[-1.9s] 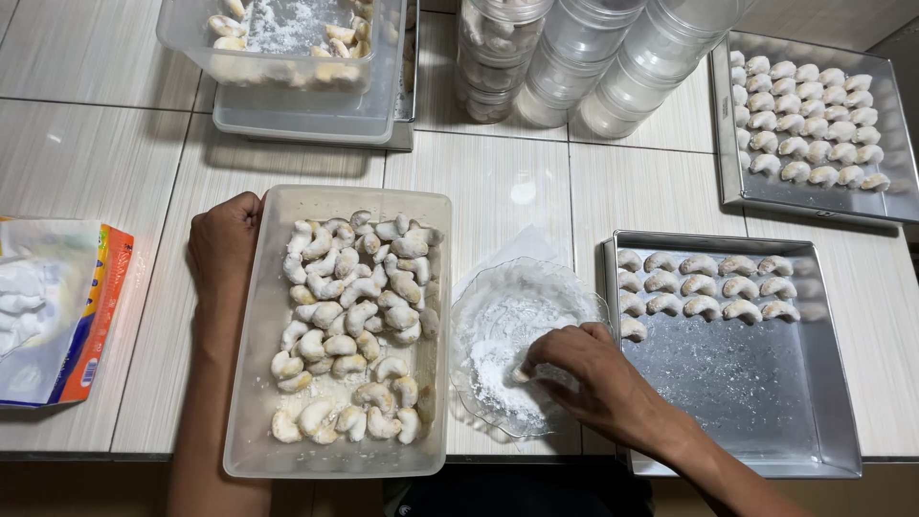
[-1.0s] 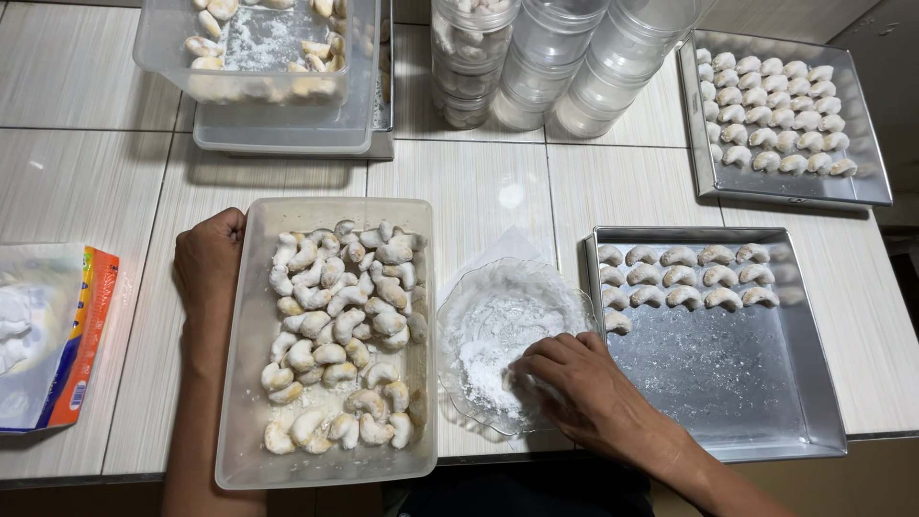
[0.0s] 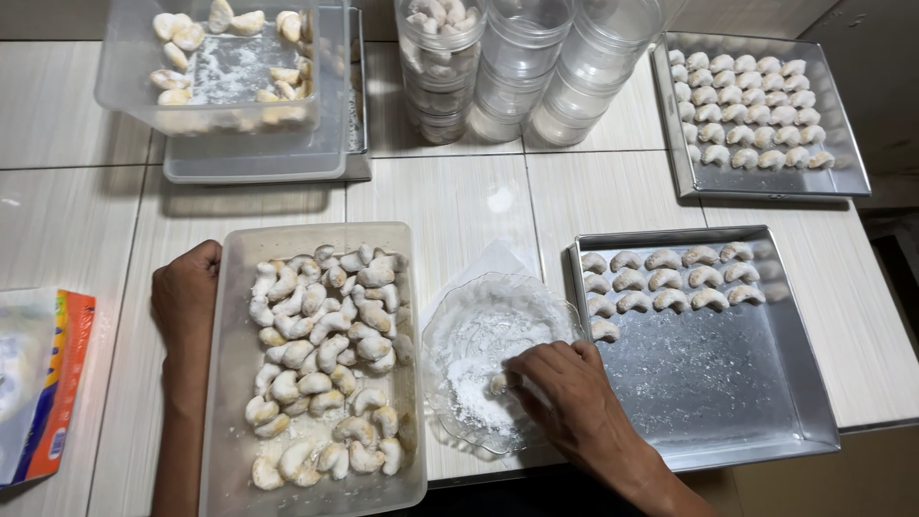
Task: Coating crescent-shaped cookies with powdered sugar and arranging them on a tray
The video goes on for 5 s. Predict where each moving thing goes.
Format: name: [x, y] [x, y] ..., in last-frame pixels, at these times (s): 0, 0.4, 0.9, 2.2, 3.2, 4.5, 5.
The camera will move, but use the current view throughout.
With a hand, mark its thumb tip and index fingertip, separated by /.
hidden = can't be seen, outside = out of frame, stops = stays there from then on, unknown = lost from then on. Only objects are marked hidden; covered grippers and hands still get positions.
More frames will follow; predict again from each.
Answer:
sugar-coated crescent cookie: [501, 382] [504, 375] [518, 378] [637, 327] stops
right hand: [518, 387]/[507, 374] [521, 375]/[517, 368] [535, 384]/[532, 362] [640, 335]/[639, 319] [359, 356]/[360, 342] [356, 332]/[363, 334] [421, 371]/[414, 369]

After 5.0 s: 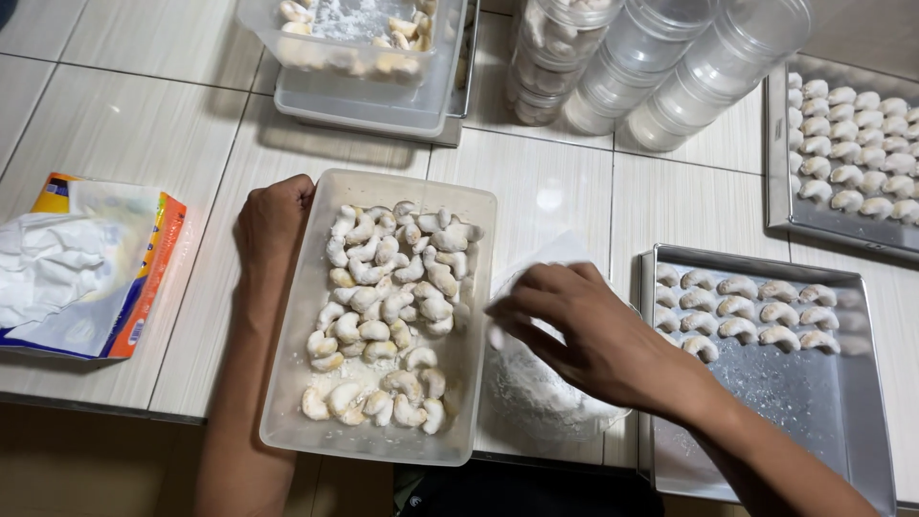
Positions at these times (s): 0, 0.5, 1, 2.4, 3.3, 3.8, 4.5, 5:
sugar-coated crescent cookie: [497, 330] hidden hidden [559, 370] [550, 381] [541, 378] [542, 377] [553, 362]
left hand: [305, 194]/[302, 219] [308, 201]/[296, 215] [296, 207]/[296, 212] [292, 210]/[297, 216] [315, 193]/[295, 217] [298, 208]/[297, 218] [318, 193]/[291, 216] [292, 210]/[293, 215]
right hand: [506, 332]/[497, 330] [547, 376]/[544, 374] [555, 383]/[549, 376] [566, 389]/[556, 376] [568, 395]/[564, 391] [551, 392]/[544, 383] [554, 389]/[541, 381] [561, 377]/[550, 359]

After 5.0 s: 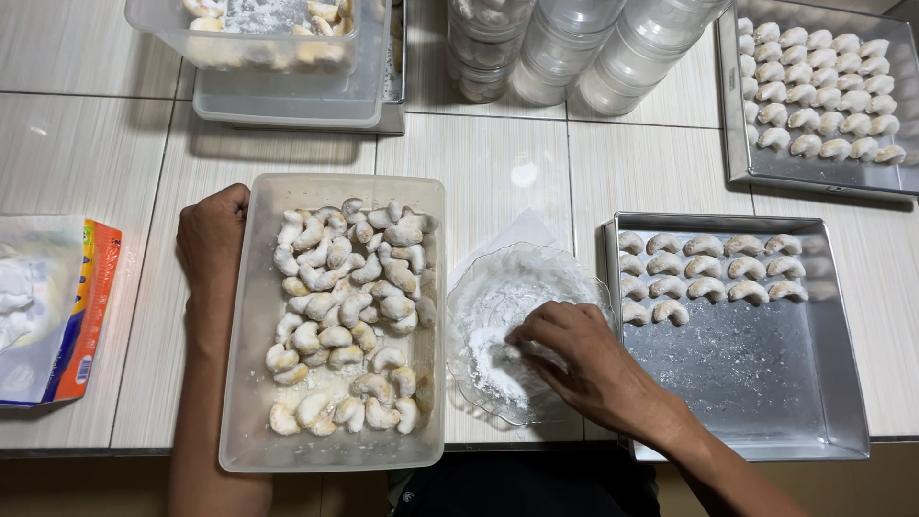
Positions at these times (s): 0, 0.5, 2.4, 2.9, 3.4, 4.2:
sugar-coated crescent cookie: [514, 349] [526, 370] [720, 309] [705, 306] [707, 314] [707, 314]
right hand: [523, 364]/[511, 346] [544, 387]/[543, 373] [729, 318]/[736, 298] [717, 314]/[719, 293] [719, 314]/[726, 295] [497, 345]/[489, 335]

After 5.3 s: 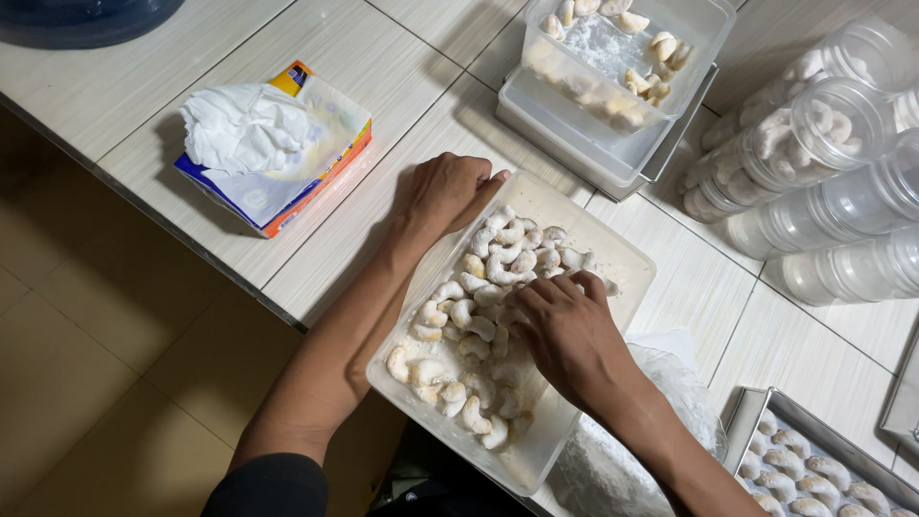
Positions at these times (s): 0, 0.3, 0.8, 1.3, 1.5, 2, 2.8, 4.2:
sugar-coated crescent cookie: [514, 316] [565, 346] [670, 422] hidden hidden hidden [642, 457] hidden
left hand: [503, 177]/[470, 195] [508, 174]/[468, 194] [487, 185]/[476, 196] [477, 187]/[471, 199] [486, 186]/[472, 199] [501, 180]/[468, 196] [478, 186]/[469, 197] [507, 181]/[469, 197]
right hand: [519, 332]/[521, 318] [564, 355]/[552, 331] [645, 432]/[642, 416] [615, 451]/[612, 451] [637, 470]/[631, 464] [644, 480]/[637, 465] [631, 473]/[627, 475] [643, 477]/[634, 466]

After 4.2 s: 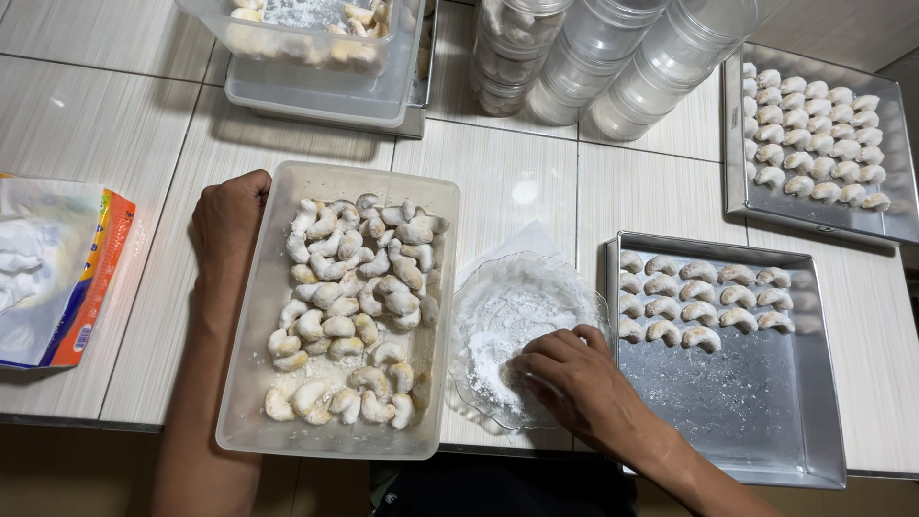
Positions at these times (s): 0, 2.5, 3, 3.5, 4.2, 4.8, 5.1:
right hand: [529, 379]/[517, 373] [744, 342]/[746, 324] [752, 343]/[752, 321] [581, 370]/[599, 367] [532, 344]/[524, 335] [353, 281]/[343, 274] [345, 289]/[326, 290]

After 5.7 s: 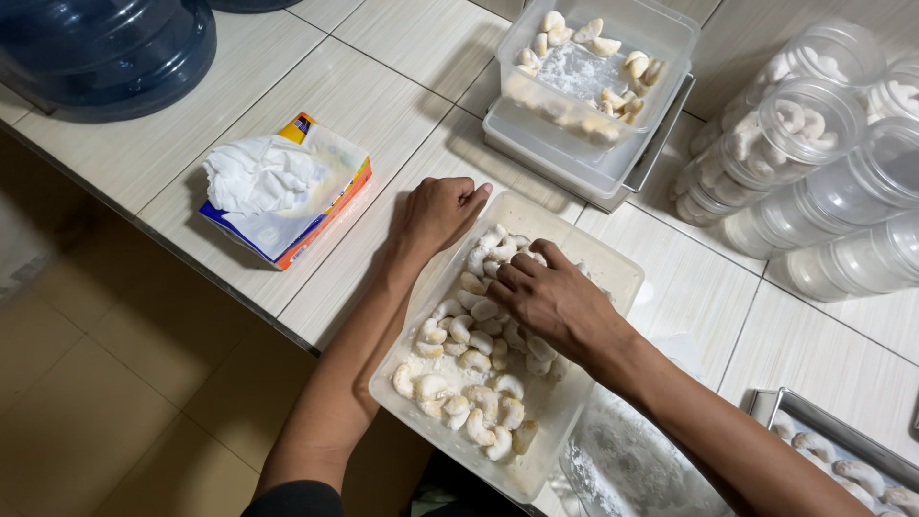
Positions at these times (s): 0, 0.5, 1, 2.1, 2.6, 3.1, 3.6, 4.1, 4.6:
sugar-coated crescent cookie: hidden [602, 345] [640, 402] [660, 454] [637, 468] [640, 475] [646, 468] [659, 477] [649, 475]
left hand: [490, 186]/[453, 214] [494, 194]/[462, 217] [472, 193]/[451, 215] [461, 195]/[446, 214] [453, 207]/[449, 214] [449, 207]/[448, 214] [462, 206]/[446, 214] stops
right hand: [518, 305]/[511, 294] [612, 361]/[608, 350] [688, 425]/[675, 410] [665, 470]/[660, 468] [635, 479]/[630, 475] [644, 487]/[632, 482] [647, 482]/[631, 469] [665, 501]/[673, 500] [671, 497]/[659, 479]

